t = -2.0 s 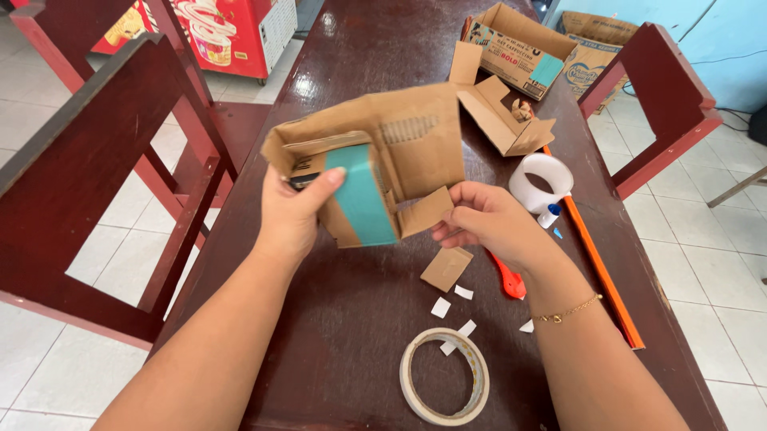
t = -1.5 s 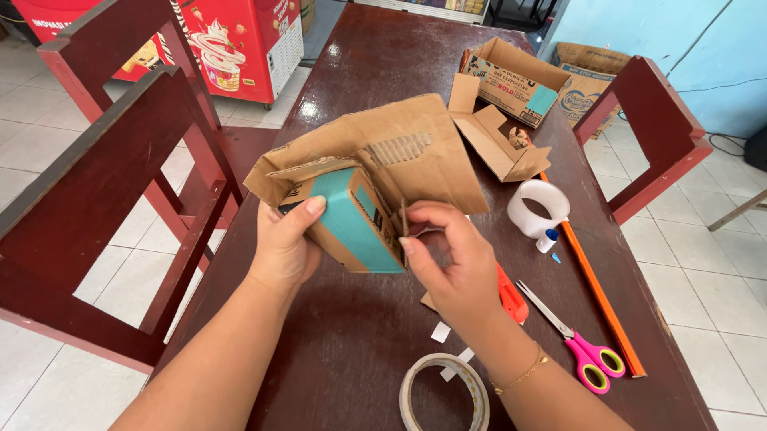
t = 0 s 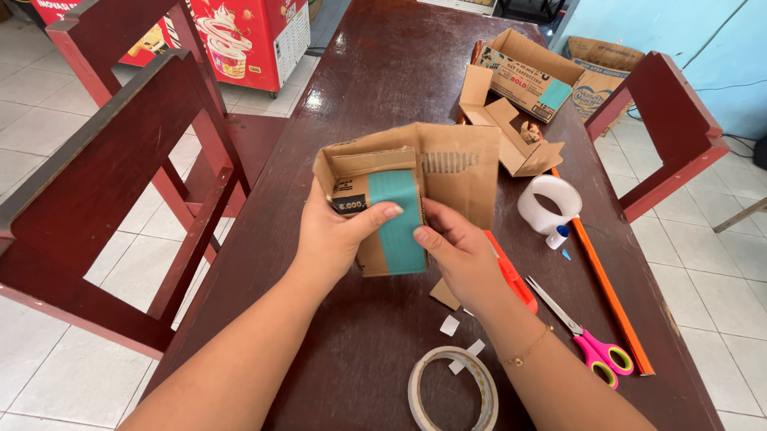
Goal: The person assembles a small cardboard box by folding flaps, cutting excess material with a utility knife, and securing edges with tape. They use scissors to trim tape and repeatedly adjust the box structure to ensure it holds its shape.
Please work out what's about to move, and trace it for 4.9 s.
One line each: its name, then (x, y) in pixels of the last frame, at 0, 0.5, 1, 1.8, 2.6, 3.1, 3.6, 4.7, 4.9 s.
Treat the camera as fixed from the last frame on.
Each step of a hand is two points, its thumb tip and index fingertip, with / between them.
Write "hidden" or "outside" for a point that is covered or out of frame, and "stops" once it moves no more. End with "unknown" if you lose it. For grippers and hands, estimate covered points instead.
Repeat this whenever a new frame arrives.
small cardboard box with teal tape: (395, 198) (389, 192) (379, 199) stops
white double-sided tape roll: (453, 391) (453, 391) (483, 283) (476, 256) (482, 267) (511, 274) (502, 296) stops
left hand: (394, 207)/(363, 164) (397, 218)/(360, 159) (413, 272)/(350, 177) (479, 300)/(457, 203) (498, 330)/(486, 224) (513, 315)/(515, 235) (522, 305)/(517, 252) (520, 318)/(533, 247) (517, 317)/(527, 243)
right hand: (420, 231)/(409, 202) (446, 342)/(447, 317) (478, 253)/(469, 246) (519, 266)/(513, 231) (512, 294)/(521, 271) (529, 284)/(532, 272) (530, 257)/(545, 231) (580, 239)/(584, 219) (588, 345)/(594, 335)

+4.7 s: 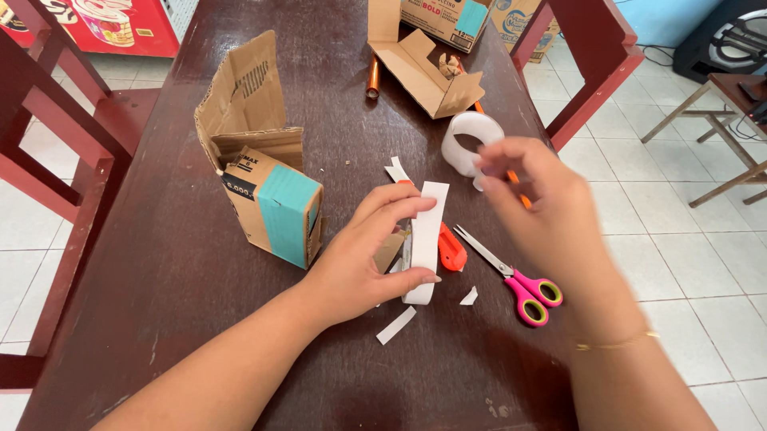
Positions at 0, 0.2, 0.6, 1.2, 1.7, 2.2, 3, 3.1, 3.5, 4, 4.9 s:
white double-sided tape roll: (415, 263) (413, 263) (410, 267) (413, 268) (409, 271) (412, 275) (414, 264) (419, 251) (419, 291) (431, 335) (400, 316)
pink-handled scissors: (516, 280) (516, 280) (515, 274) (508, 270) (524, 281) (497, 282) (533, 284) (555, 256) (501, 152) (466, 305) (378, 279)
white tape strip: hidden hidden hidden hidden hidden hidden (426, 192) (433, 171) (389, 174) (383, 177) (363, 157)
left hand: (430, 282)/(432, 203) (427, 281)/(427, 199) (426, 287)/(430, 213) (425, 287)/(433, 208) (422, 286)/(430, 205) (425, 292)/(433, 209) (436, 276)/(430, 185) (440, 261)/(432, 173) (386, 187)/(367, 140) (375, 200)/(359, 157) (356, 190)/(306, 110)
right hand: (483, 186)/(485, 162) (512, 292)/(518, 279) (520, 302)/(530, 276) (530, 288)/(502, 246) (520, 330)/(498, 260) (505, 327)/(484, 270) (517, 319)/(503, 247) (530, 280)/(535, 221) (459, 179)/(482, 135) (433, 326)/(463, 265) (370, 304)/(385, 260)

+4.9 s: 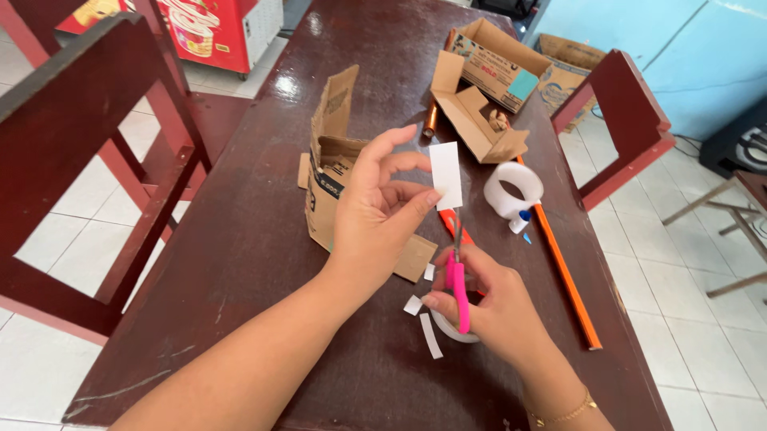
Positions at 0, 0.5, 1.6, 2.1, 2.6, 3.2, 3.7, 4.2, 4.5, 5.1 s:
pink-handled scissors: (457, 269) (456, 262) (457, 263) (455, 262) (458, 261) (458, 269) (453, 274) (454, 277) (459, 306) (479, 283)
white tape strip: (446, 175) (453, 186) (451, 188) (451, 188) (447, 187) (452, 191) (441, 203) (433, 207) (421, 188) (471, 238)
left hand: (434, 200)/(409, 131) (441, 206)/(417, 135) (441, 209)/(419, 134) (440, 209)/(417, 136) (441, 210)/(418, 136) (438, 205)/(418, 142) (426, 181)/(434, 185) (422, 184)/(427, 184) (401, 162)/(407, 163) (466, 247)/(468, 221)
right hand: (423, 301)/(437, 268) (424, 300)/(442, 271) (428, 291)/(448, 278) (423, 294)/(443, 272) (428, 290)/(450, 277) (423, 306)/(448, 269) (422, 307)/(453, 250) (425, 313)/(452, 257) (428, 339)/(439, 270) (453, 307)/(487, 290)

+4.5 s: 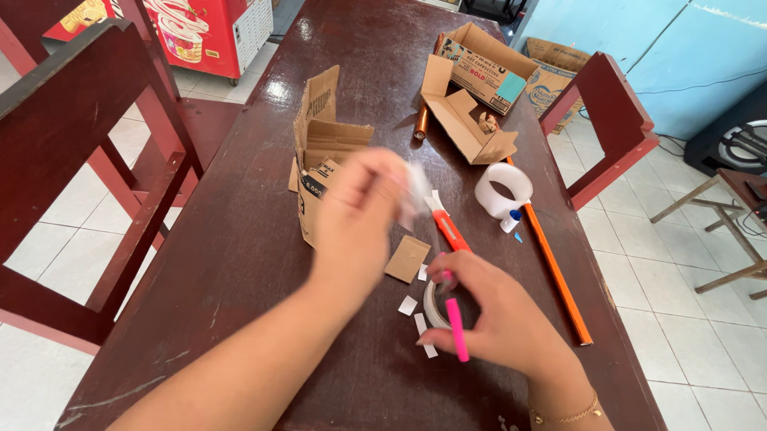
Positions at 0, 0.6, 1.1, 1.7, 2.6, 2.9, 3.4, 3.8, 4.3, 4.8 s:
small cardboard box with teal tape: (319, 162) (319, 162) (319, 162) (319, 162) (319, 162) (319, 162) (319, 162) (339, 191) (330, 181) (331, 179)
pink-handled scissors: (453, 306) (473, 284) (505, 246) (491, 248) (487, 270) stops
white tape strip: (413, 192) (463, 240) (452, 205) (456, 206) (463, 239) (472, 250) (490, 252) (387, 204) (355, 188) (358, 193)
white tape strip: hidden hidden hidden hidden hidden hidden (242, 43) (273, 129) (278, 131) (283, 131)
left hand: (394, 167)/(400, 168) (458, 248)/(460, 224) (490, 282)/(440, 195) (495, 302)/(439, 191) (447, 233)/(458, 222) (459, 240)/(462, 234) (286, 116)/(239, 60) (341, 176)/(267, 125) (339, 176)/(273, 134) (348, 180)/(276, 133)
right hand: (424, 340)/(433, 272) (447, 309)/(480, 291) (476, 264)/(498, 251) (452, 272)/(488, 240) (489, 250)/(479, 246) (482, 262)/(478, 269) (494, 261)/(486, 261) (417, 213)/(409, 180) (367, 191)/(370, 170) (354, 196)/(370, 187)

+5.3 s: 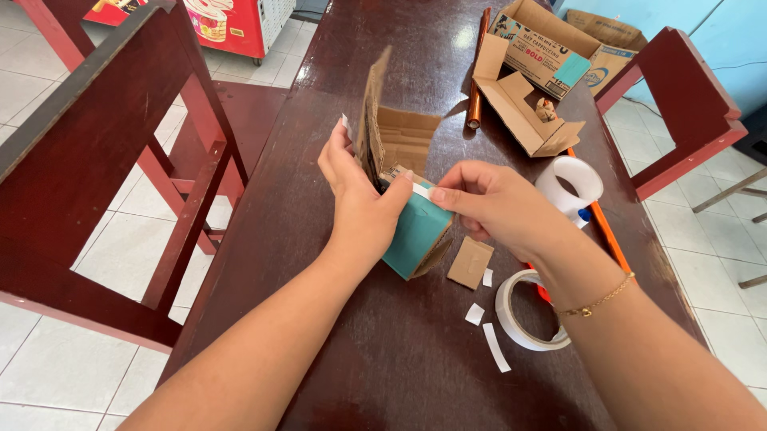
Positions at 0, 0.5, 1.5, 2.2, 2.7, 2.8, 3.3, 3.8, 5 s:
small cardboard box with teal tape: (407, 180) (405, 180) (425, 183) (422, 180) (413, 176) (410, 176) (407, 184) (395, 187) (398, 177)
white tape strip: (422, 190) (422, 203) (429, 219) (424, 210) (434, 211) (432, 209) (423, 218) (415, 216) (415, 217)
white tape strip: (345, 122) (337, 126) (393, 133) (373, 123) (359, 116) (355, 116) (368, 108) (362, 101) (358, 104)
left hand: (407, 175)/(339, 122) (396, 180)/(331, 127) (419, 213)/(387, 130) (417, 204)/(384, 134) (409, 197)/(351, 121) (408, 196)/(348, 120) (396, 189)/(358, 120) (387, 182)/(354, 115) (390, 184)/(352, 109)
right hand: (432, 190)/(436, 200) (477, 204)/(479, 229) (448, 217)/(439, 200) (440, 210)/(441, 175) (453, 220)/(449, 189) (449, 224)/(443, 191) (448, 227)/(441, 200) (442, 238)/(442, 224) (442, 240)/(444, 229)

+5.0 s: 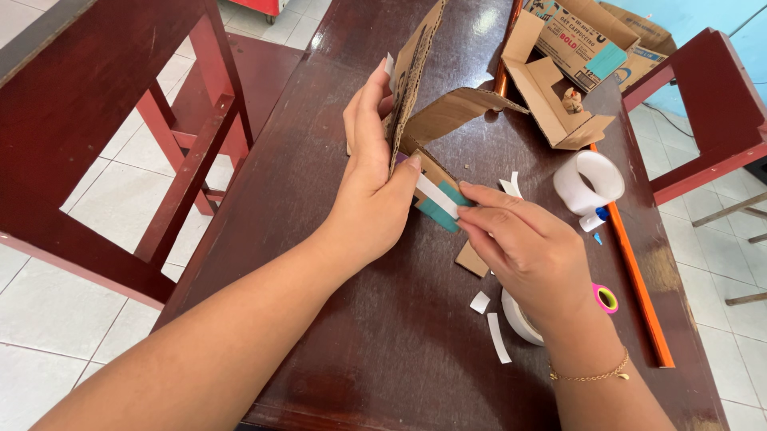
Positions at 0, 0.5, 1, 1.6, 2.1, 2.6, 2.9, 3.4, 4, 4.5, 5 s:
white tape strip: (437, 195) (440, 197) (441, 194) (439, 191) (430, 190) (433, 189) (434, 187) (437, 193) (434, 209) (458, 199) (466, 204)
white tape strip: (389, 63) (391, 65) (393, 64) (389, 59) (371, 55) (373, 53) (373, 54) (374, 61) (392, 71) hidden hidden
left hand: (412, 158)/(384, 68) (414, 157)/(386, 66) (414, 157)/(385, 67) (408, 154)/(380, 65) (397, 147)/(361, 56) (399, 147)/(361, 56) (400, 146)/(363, 55) (411, 151)/(364, 61) (416, 157)/(384, 68) (423, 182)/(387, 118) (352, 122)/(367, 107)
right hand: (462, 223)/(467, 211) (462, 224)/(470, 212) (465, 220)/(469, 210) (467, 218)/(469, 207) (457, 217)/(460, 210) (460, 219)/(461, 211) (460, 214)/(463, 207) (454, 218)/(467, 196) (457, 245)/(446, 167) (447, 204)/(454, 162) (443, 208)/(449, 176)

